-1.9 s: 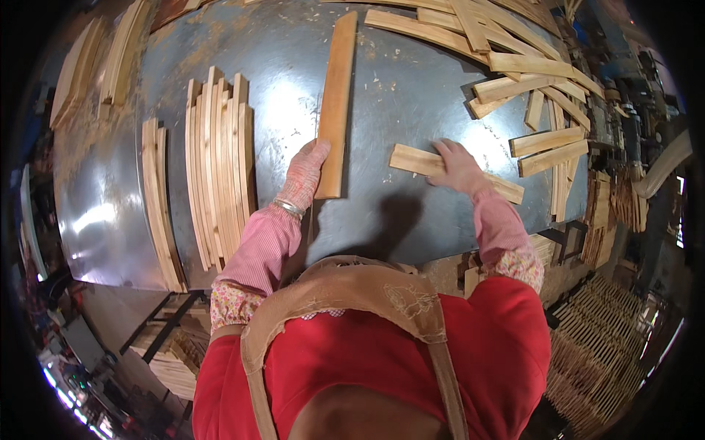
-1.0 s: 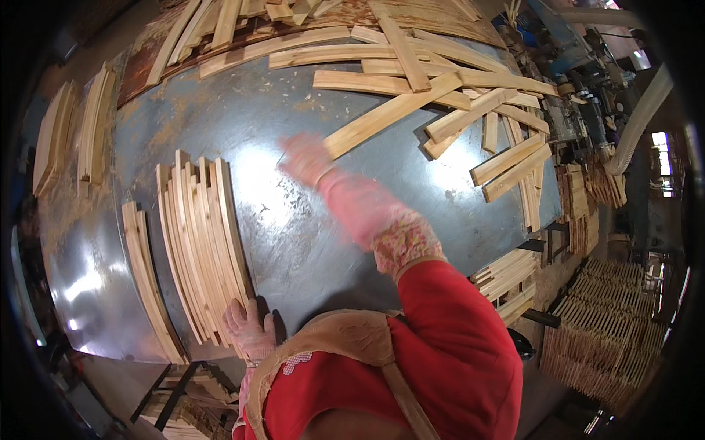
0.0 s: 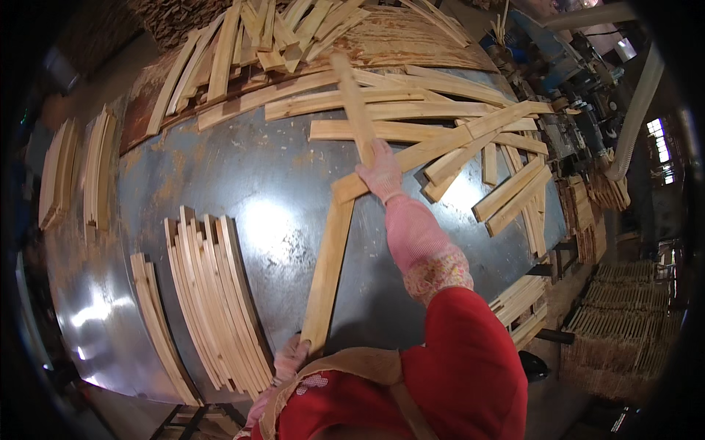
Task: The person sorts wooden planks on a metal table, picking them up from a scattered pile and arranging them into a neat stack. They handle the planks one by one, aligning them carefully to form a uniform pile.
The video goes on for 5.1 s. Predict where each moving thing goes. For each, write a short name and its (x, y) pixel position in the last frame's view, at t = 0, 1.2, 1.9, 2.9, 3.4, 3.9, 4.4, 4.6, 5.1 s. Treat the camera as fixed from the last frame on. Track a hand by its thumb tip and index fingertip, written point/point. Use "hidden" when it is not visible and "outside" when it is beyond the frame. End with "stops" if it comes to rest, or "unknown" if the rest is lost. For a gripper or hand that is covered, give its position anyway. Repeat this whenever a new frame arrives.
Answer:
wooden plank: (328, 264) (244, 270) (253, 298) stops
wooden plank: (356, 110) (285, 248) (269, 277) (489, 236) (516, 307) (499, 311) (537, 293) (537, 293) hidden
wooden plank: (435, 146) (299, 191) (278, 273) (495, 240) (517, 313) (502, 316) (542, 297) (542, 297) hidden
wooden plank: (520, 200) (520, 200) (520, 200) (520, 200) (520, 200) (520, 200) (525, 194) (515, 201) (465, 206)
wooden plank: (509, 188) (509, 188) (509, 188) (509, 188) (509, 188) (509, 188) (520, 179) (511, 190) (463, 219)
wooden plank: (528, 209) (528, 209) (528, 209) (528, 209) (528, 209) (528, 209) (528, 209) (524, 198) (511, 183)
left hand: (307, 341)/(305, 336) (305, 336)/(268, 326) (305, 333)/(307, 324) (432, 312)/(429, 288) (469, 316)/(483, 293) (475, 308)/(482, 287) (493, 227)/(491, 192) (485, 236)/(479, 206) (457, 279)/(441, 264)
right hand: (361, 164)/(375, 140) (322, 182)/(301, 166) (273, 286)/(276, 272) (487, 253)/(485, 236) (524, 309)/(523, 309) (509, 314)/(504, 312) (558, 265)/(564, 261) (530, 234)/(536, 221) (511, 217)/(522, 207)

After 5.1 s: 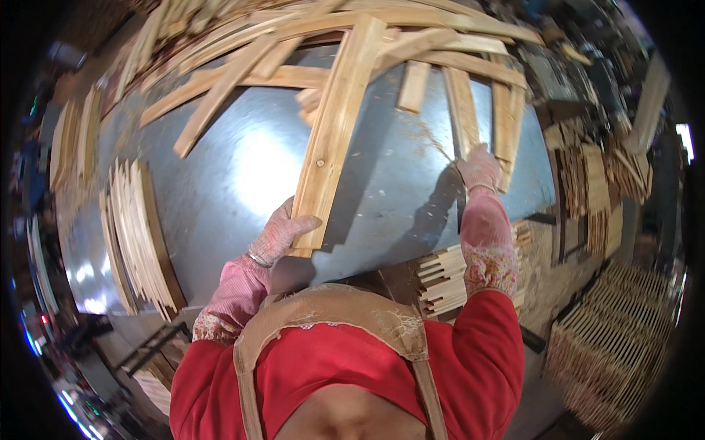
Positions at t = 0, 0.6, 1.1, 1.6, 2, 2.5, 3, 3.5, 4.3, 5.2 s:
wooden plank: (343, 130) (201, 196) (141, 176) (99, 106) (102, 122) stops
wooden plank: (321, 143) (186, 220) (184, 207) (180, 202) (193, 204) (176, 221) (178, 218) (179, 216) (200, 203) (159, 232)
wooden plank: (463, 115) (225, 186) (192, 196) (183, 195) (198, 197) (176, 219) (179, 213) (182, 207) hidden hidden
wooden plank: (226, 93) (226, 93) (226, 93) (226, 93) (199, 122) (158, 154) (184, 206) (164, 241) (187, 237) (115, 238)
wooden plank: (270, 77) (270, 77) (270, 77) (270, 77) (270, 77) (270, 77) (270, 77) (270, 77) (270, 77) (204, 98)
left hand: (315, 220)/(314, 200) (192, 252)/(198, 231) (129, 222)/(133, 210) (100, 131)/(98, 127) (165, 123)/(159, 116) (119, 158)/(130, 156) (141, 200)/(155, 195) (132, 239)/(143, 232) (167, 240)/(166, 240) (122, 261)/(106, 259)
right hand: (460, 160)/(482, 150) (206, 203)/(223, 187) (183, 229)/(198, 213) (170, 248)/(194, 215) (185, 253)/(204, 227) (172, 250)/(183, 225) (184, 223)/(180, 224) (176, 223)/(184, 224) (196, 204)/(199, 203) (196, 117)/(192, 95)

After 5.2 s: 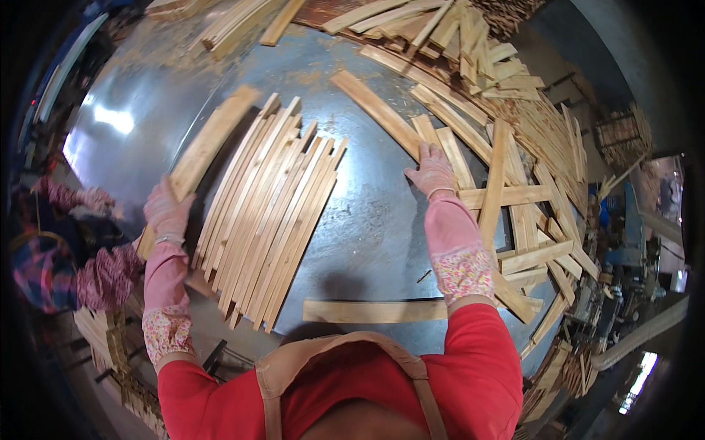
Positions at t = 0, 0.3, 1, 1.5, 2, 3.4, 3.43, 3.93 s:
wooden plank: (198, 159) (206, 149) (282, 31) (276, 45) stops
wooden plank: (386, 121) (395, 134) (427, 191) (427, 191) (427, 191) (350, 239) (349, 238) (330, 238)
wooden plank: (495, 185) (495, 185) (491, 176) (432, 176) (416, 172) (345, 227) (344, 227) (330, 227)
wooden plank: hidden hidden hidden (491, 172) (470, 184) (349, 236) (348, 236) (332, 236)
wooden plank: (438, 165) (438, 165) (438, 165) (438, 165) (438, 165) (433, 198) (429, 202) (345, 258)
wooden plank: (380, 311) (380, 311) (380, 311) (380, 311) (380, 311) (380, 311) (380, 311) (409, 314)
left hand: (192, 199)/(170, 175) (186, 204)/(169, 187) (279, 81)/(264, 56) (424, 215)/(422, 214) (397, 229)/(397, 210) (342, 280)/(328, 260) (342, 279)/(327, 258) (334, 273)/(312, 234)
right hand: (414, 167)/(426, 144) (420, 166)/(424, 158) (466, 208)/(487, 196) (463, 202)/(483, 193) (451, 217)/(473, 203) (422, 234)/(442, 226) (419, 234)/(439, 226) (402, 316)/(410, 296)

